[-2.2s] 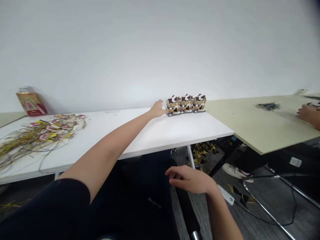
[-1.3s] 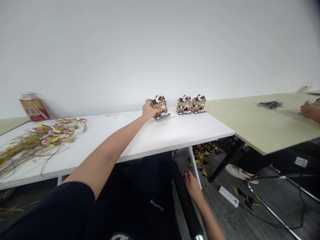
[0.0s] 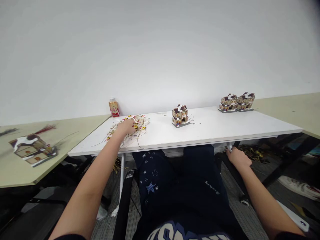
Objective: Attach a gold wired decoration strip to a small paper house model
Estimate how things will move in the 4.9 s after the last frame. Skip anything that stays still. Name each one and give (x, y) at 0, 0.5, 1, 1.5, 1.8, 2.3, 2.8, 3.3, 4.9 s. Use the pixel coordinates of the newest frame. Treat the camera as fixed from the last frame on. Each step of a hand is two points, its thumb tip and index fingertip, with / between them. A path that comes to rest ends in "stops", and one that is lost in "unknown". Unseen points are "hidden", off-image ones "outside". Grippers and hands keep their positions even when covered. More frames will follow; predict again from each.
gold wired decoration strip: hidden (133, 121) (110, 86) (165, 83) (173, 93) (176, 105) (168, 108) (170, 108) (165, 106)
right hand: (227, 149)/(231, 151) (213, 143)/(217, 145) (196, 138)/(196, 140) (165, 117)/(165, 112) (169, 112)/(170, 116) (189, 110)/(188, 116) (189, 116)/(189, 120) (185, 121)/(183, 120) (187, 117)/(184, 119)

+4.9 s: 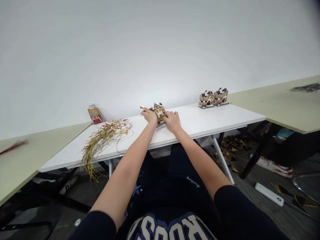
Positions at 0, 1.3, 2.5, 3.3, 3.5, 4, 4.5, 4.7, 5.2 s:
small paper house model: (158, 113) (152, 116) (160, 118) (157, 118) (156, 118) stops
gold wired decoration strip: (143, 109) (135, 113) (163, 117) (164, 121) (163, 120) (161, 120) (159, 121) stops
left hand: (143, 108)/(146, 109) (135, 111)/(138, 112) (163, 120)/(161, 114) (162, 124)/(152, 109) (159, 124)/(147, 109) (159, 124)/(150, 112) stops
right hand: (166, 118)/(164, 120) (167, 116)/(166, 118) (174, 116)/(174, 115) (166, 118)/(167, 120) (166, 119)/(166, 121) (164, 120)/(164, 121) (160, 120)/(163, 122) (159, 122)/(163, 123) (160, 122)/(162, 125)

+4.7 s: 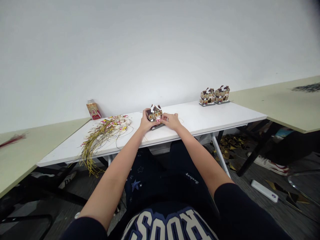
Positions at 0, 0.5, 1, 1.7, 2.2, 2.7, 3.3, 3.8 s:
small paper house model: (155, 115) (155, 116) (155, 115) (150, 112) (149, 109) (150, 111) (143, 108) (139, 105)
gold wired decoration strip: (158, 119) (158, 120) (158, 120) (153, 115) (150, 109) (151, 113) hidden hidden
left hand: (159, 123)/(150, 109) (158, 123)/(150, 110) (159, 123)/(150, 110) (153, 116)/(147, 108) (152, 113)/(151, 105) (151, 111)/(150, 107) (139, 102)/(144, 103) (135, 105)/(140, 102)
right hand: (159, 118)/(163, 120) (160, 119)/(162, 122) (160, 119)/(162, 122) (156, 116)/(160, 112) (152, 111)/(154, 115) (150, 109)/(154, 112) (153, 96)/(151, 106) (148, 107)/(151, 111)

